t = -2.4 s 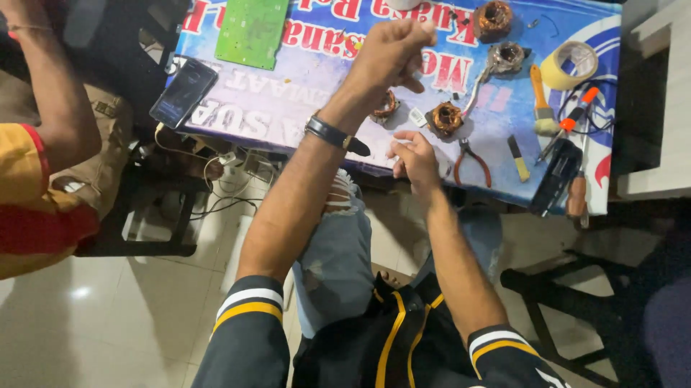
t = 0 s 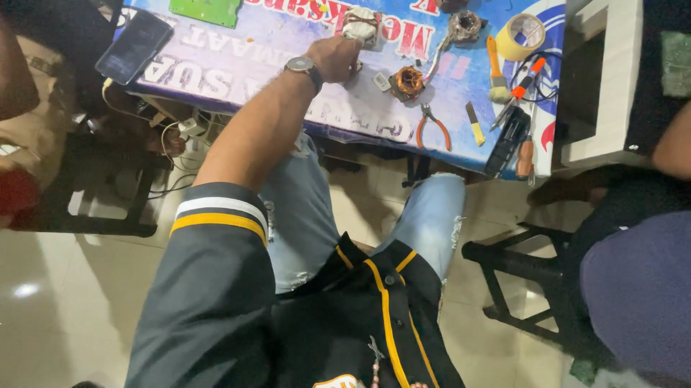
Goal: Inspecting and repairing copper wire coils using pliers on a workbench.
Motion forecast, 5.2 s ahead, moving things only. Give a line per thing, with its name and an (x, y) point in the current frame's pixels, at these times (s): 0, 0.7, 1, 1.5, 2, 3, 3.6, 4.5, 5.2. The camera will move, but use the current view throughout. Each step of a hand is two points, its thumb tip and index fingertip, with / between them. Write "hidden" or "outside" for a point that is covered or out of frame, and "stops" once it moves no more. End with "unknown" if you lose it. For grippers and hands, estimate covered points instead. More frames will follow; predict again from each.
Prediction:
left hand: (350, 69)/(352, 62) (369, 25)/(362, 31) (382, 49)/(374, 53) (357, 74)/(364, 65) (354, 79)/(355, 76) (347, 83)/(351, 80) (355, 76)/(356, 76) (424, 128)/(421, 130) (376, 117)/(378, 118)

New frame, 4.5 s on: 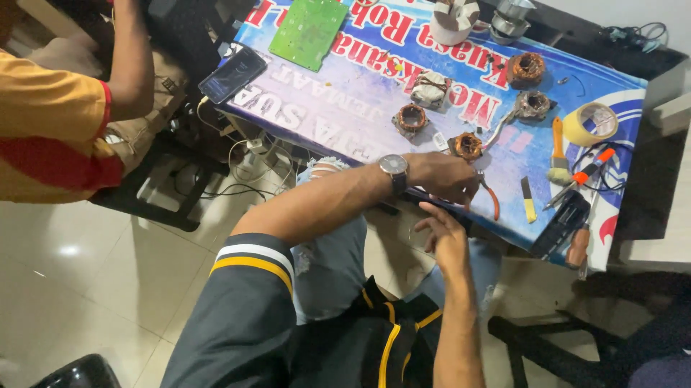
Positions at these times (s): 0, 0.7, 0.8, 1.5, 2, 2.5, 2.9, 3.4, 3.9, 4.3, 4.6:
left hand: (470, 196)/(466, 196) (424, 176)/(426, 177) (424, 173)/(424, 174) (430, 177)/(435, 185) (409, 110)/(410, 113) (412, 122)/(418, 127) stops
right hand: (433, 221)/(423, 203) (465, 221)/(456, 208) (460, 223)/(453, 209) (439, 197)/(429, 199) (436, 158)/(431, 166) (415, 148)/(411, 152) (414, 148)/(411, 152) (418, 147)/(414, 152) (413, 148)/(411, 155) stops

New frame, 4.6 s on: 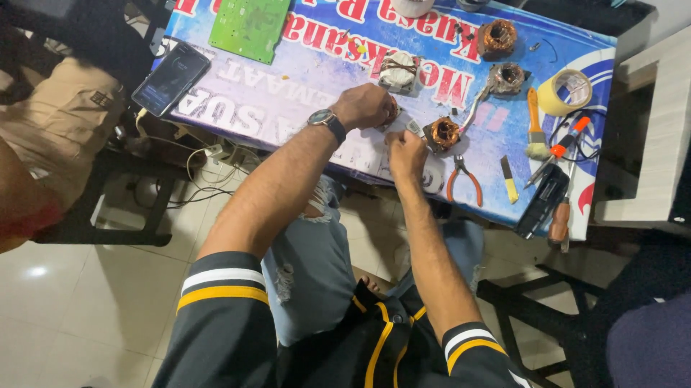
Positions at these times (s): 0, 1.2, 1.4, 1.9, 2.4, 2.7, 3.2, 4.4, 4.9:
left hand: (385, 112)/(388, 112) (420, 123)/(423, 125) (420, 122)/(420, 121) (425, 126)/(420, 133) (432, 122)/(426, 132) (434, 131)/(426, 141) (436, 124)/(424, 133) (384, 103)/(382, 105) (382, 100)/(385, 100)
right hand: (387, 138)/(385, 143) (418, 129)/(414, 131) (432, 128)/(432, 132) (435, 131)/(434, 135) (432, 138)/(430, 138) (435, 142)/(433, 145) (434, 149)/(431, 150) (383, 134)/(382, 137) (375, 126)/(375, 127)

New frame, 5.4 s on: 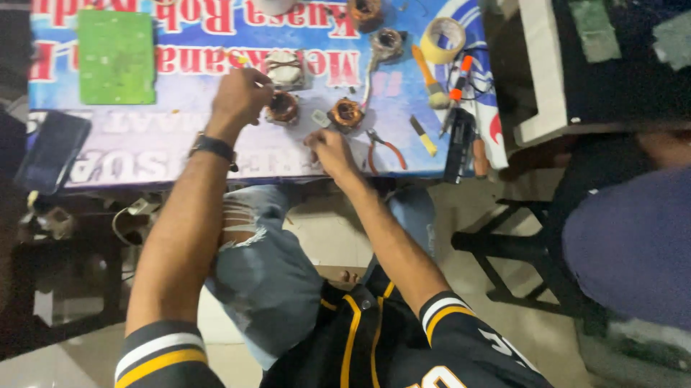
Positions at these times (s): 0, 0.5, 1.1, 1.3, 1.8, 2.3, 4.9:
left hand: (266, 88)/(272, 89) (287, 110)/(287, 108) (280, 99)/(275, 102) (254, 80)/(259, 89) (248, 20)/(261, 33) (324, 72)/(336, 89) (276, 120)/(271, 119)
right hand: (308, 139)/(305, 144) (306, 140)/(304, 146) (304, 146)/(302, 151) (306, 149)/(303, 149) (310, 151)/(306, 140) (312, 105)/(315, 119) unknown

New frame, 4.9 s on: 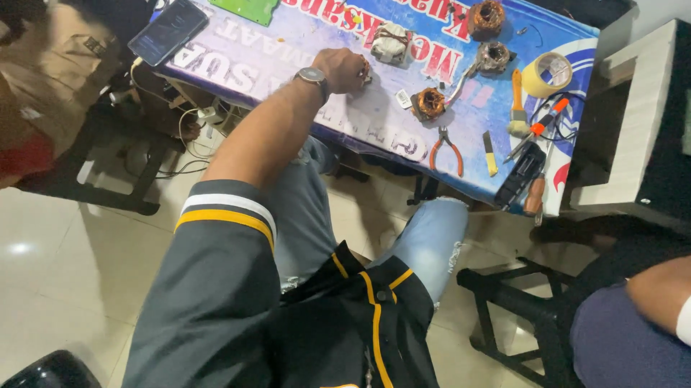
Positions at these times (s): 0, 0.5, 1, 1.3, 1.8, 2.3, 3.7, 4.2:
thin strand of copper wire: hidden hidden hidden hidden hidden hidden (351, 183) (364, 168)
left hand: (360, 84)/(356, 81) (358, 73)/(351, 74) (355, 71)/(351, 72) (355, 75)/(354, 77) (356, 82)/(356, 81) (355, 83)/(355, 81) (354, 80)/(354, 81) (359, 87)/(355, 81)

